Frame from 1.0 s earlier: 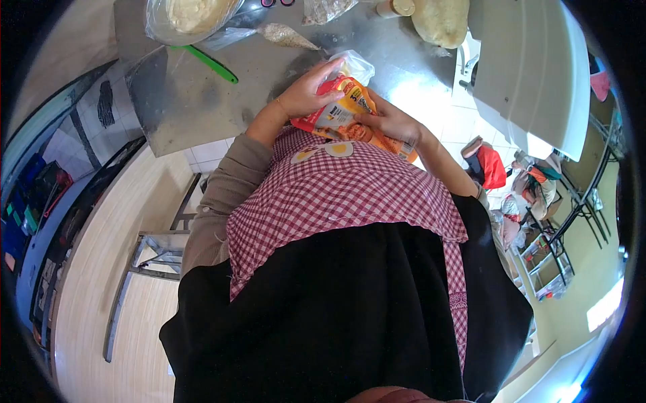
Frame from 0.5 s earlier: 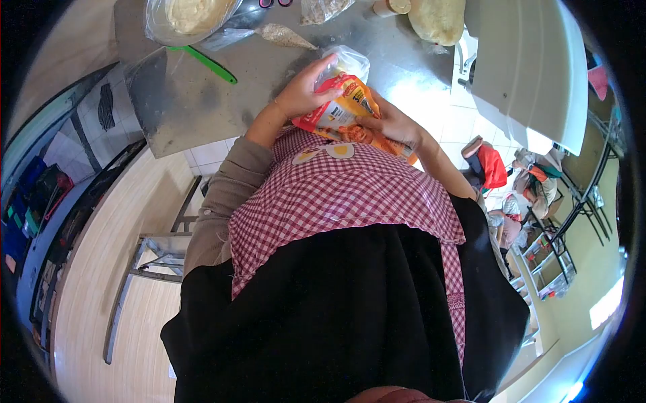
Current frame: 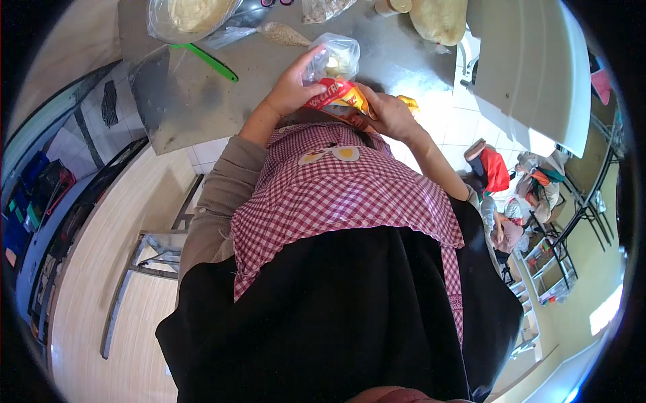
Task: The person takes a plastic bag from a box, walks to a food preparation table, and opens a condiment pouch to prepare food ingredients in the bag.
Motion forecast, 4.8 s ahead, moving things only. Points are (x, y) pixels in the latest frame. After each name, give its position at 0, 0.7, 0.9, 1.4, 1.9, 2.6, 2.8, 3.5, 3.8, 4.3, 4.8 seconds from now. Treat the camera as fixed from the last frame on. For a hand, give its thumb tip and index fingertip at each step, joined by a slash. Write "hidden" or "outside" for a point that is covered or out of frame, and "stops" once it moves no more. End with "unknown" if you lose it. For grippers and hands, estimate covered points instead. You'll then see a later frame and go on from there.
orange and red mayonnaise pouch: (353, 103) (370, 90) (394, 81) (399, 71) (397, 74) (405, 74) (384, 62) outside outside hidden (232, 125)
clear plastic bag with mayonnaise: (335, 60) (299, 55) (291, 55) (273, 58) stops
left hand: (325, 89)/(325, 48) (274, 59)/(277, 36) (258, 55)/(258, 38) (360, 49)/(357, 15) (387, 46)/(392, 45) (464, 77)/(447, 61) (471, 70)/(450, 43) unknown
right hand: (361, 118)/(354, 86) (385, 107)/(387, 92) (404, 99)/(410, 87) (405, 86)/(410, 76) (394, 93)/(401, 76) (380, 93)/(392, 49) (361, 96)/(366, 58) (379, 39)/(371, 15) (381, 46)/(367, 31) (381, 49)/(370, 25) (281, 102)/(270, 63)

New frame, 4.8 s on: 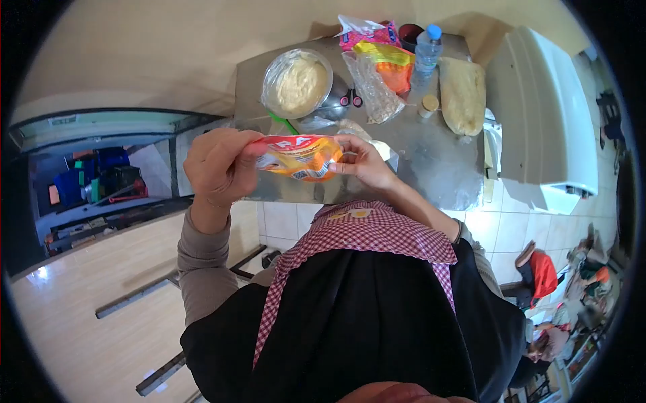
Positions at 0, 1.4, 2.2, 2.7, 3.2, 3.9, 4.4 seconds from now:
orange and red mayonnaise pouch: (295, 156) (250, 88) (315, 23) hidden hidden hidden hidden
clear plastic bag with mayonnaise: (382, 154) (382, 154) (382, 154) (382, 154) (382, 154) (334, 153) (328, 151)
left hand: (264, 137)/(256, 134) (196, 47)/(198, 51) outside (276, 14)/(260, 1) (329, 156)/(330, 159) (336, 152)/(333, 147) (309, 144)/(322, 149)
right hand: (330, 164)/(327, 139) (293, 134)/(294, 109) (384, 170)/(396, 153) (389, 177)/(404, 152) (370, 148)/(383, 143) (380, 155)/(388, 146) (387, 160)/(394, 152)

